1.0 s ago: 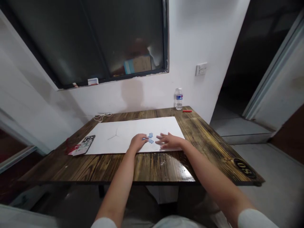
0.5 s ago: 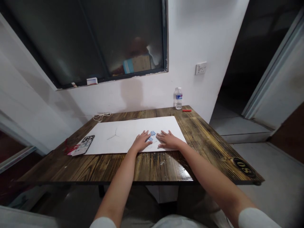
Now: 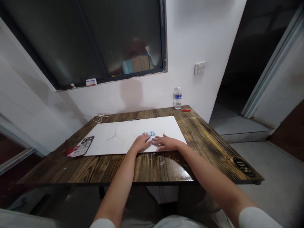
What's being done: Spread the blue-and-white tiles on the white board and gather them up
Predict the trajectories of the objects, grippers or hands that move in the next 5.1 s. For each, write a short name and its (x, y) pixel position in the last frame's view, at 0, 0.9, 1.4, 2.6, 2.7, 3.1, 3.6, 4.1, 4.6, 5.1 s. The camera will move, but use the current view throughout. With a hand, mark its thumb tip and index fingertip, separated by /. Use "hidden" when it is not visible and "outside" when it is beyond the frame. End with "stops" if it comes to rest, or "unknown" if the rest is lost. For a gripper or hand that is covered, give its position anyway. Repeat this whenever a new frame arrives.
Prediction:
bunch of blue-and-white tiles: (151, 136) (152, 138) (155, 140) (151, 140) (149, 139) (154, 141) (151, 140) (147, 139) (145, 137) (151, 135)
left hand: (152, 141)/(152, 136) (150, 139)/(152, 136) (154, 148)/(156, 146) (148, 140)/(150, 139) (146, 138)/(147, 137) (154, 143)/(155, 135) (147, 137)/(145, 143) (155, 147)/(156, 138) (146, 137)/(146, 136) (146, 139)/(147, 135)
right hand: (157, 151)/(151, 145) (158, 152)/(152, 147) (157, 143)/(153, 137) (159, 145)/(155, 145) (159, 148)/(154, 146) (154, 148)/(151, 139) (157, 146)/(155, 143) (155, 141)/(154, 142) (157, 149)/(152, 144) (159, 142)/(157, 141)

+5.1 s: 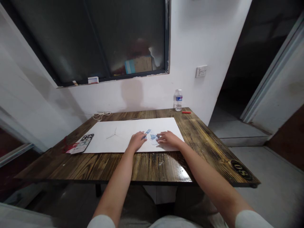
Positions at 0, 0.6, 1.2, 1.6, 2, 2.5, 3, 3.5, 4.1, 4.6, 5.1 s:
bunch of blue-and-white tiles: (151, 136) (149, 135) (149, 135) (152, 136) (151, 135) (155, 131) (141, 139) (155, 129) (156, 135) stops
left hand: (146, 139)/(147, 135) (151, 143)/(152, 136) (148, 138)/(144, 134) (152, 144)/(155, 137) (145, 145)/(143, 138) (161, 140)/(161, 134) (140, 143)/(138, 135) (154, 131)/(152, 127) (143, 144)/(145, 146) (152, 149)/(153, 138) (154, 140)/(157, 136)
right hand: (158, 142)/(157, 141) (155, 150)/(150, 143) (157, 149)/(153, 145) (158, 144)/(155, 142) (159, 133)/(157, 133) (162, 128)/(161, 131) (158, 141)/(155, 143) (159, 138)/(156, 139) (163, 138)/(161, 137) (160, 143)/(156, 137) (159, 137)/(159, 139)

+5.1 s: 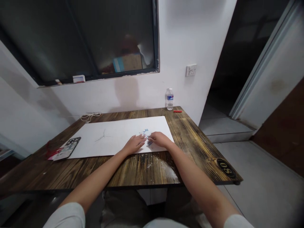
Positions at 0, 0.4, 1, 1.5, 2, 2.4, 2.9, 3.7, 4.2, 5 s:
left hand: (144, 142)/(147, 138) (145, 147)/(148, 142) (142, 141)/(143, 136) (139, 140)/(139, 136) (142, 145)/(145, 140) (143, 146)/(145, 139) (142, 148)/(145, 142) (143, 148)/(145, 142) (138, 143)/(140, 142) (134, 141)/(136, 139)
right hand: (149, 139)/(149, 141) (150, 139)/(149, 137) (147, 144)/(145, 138) (149, 139)/(151, 134) (154, 136)/(156, 132) (148, 143)/(146, 137) (150, 140)/(147, 136) (149, 140)/(146, 137) (149, 142)/(146, 141) (156, 135)/(155, 134)

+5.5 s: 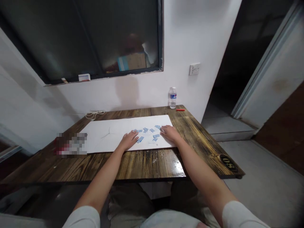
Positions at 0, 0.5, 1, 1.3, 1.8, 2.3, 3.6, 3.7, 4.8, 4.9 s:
bunch of blue-and-white tiles: (148, 134) (149, 133) (149, 133) (150, 132) (153, 131) (153, 131) (150, 131) (150, 131) (143, 135) (142, 135)
left hand: (138, 137)/(139, 132) (141, 134)/(142, 129) (144, 130)/(145, 126) (146, 132)/(149, 128) (151, 131)/(154, 127) (157, 133)/(159, 129) (156, 139)/(159, 135) (153, 140)/(157, 136) (137, 149)/(140, 144) (136, 148)/(139, 143)
right hand: (161, 132)/(160, 130) (159, 130)/(161, 133) (158, 132)/(157, 131) (160, 129)/(159, 129) (167, 127)/(165, 128) (163, 130)/(160, 129) (170, 130)/(166, 131) (170, 130)/(166, 132) (159, 137)/(153, 134) (154, 141)/(146, 138)

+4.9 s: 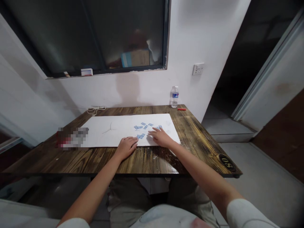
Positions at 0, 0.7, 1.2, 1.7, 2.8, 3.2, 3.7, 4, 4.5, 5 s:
bunch of blue-and-white tiles: (143, 132) (144, 133) (147, 133) (148, 135) (149, 137) (142, 136) (143, 136) (142, 136) (147, 139) (148, 140)
left hand: (137, 144)/(140, 140) (139, 146)/(142, 140) (149, 148)/(151, 140) (150, 149)/(155, 146) (149, 139)/(150, 140) (142, 137)/(142, 137) (143, 138)/(142, 138) (142, 137)/(142, 138) (145, 139)/(144, 140) (148, 142)/(148, 142)
right hand: (154, 138)/(147, 135) (157, 140)/(154, 136) (161, 143)/(157, 135) (161, 141)/(158, 137) (151, 140)/(151, 142) (150, 138)/(150, 136) (151, 148)/(149, 144) (150, 146)/(150, 146) (149, 137)/(151, 140) (149, 137)/(151, 140)

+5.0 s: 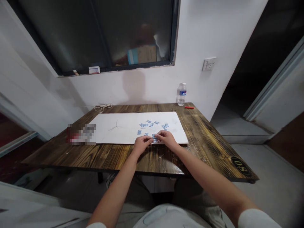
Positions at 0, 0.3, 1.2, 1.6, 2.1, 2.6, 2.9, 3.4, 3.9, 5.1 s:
bunch of blue-and-white tiles: (154, 137) (154, 137) (148, 134) (149, 135) (151, 135) (150, 135) stops
left hand: (154, 140)/(153, 139) (154, 140)/(153, 140) (148, 136)/(147, 136) (151, 137)/(149, 138) (151, 138)/(151, 139) (150, 137)/(150, 138) (151, 136)/(149, 138) stops
right hand: (155, 135)/(157, 138) (155, 134)/(156, 137) (165, 133)/(166, 134) (159, 132)/(156, 132) (155, 139)/(152, 138) (154, 140)/(150, 139) (154, 140)/(149, 139) (166, 131)/(166, 129) (163, 136)/(165, 136) (166, 136)/(165, 137)

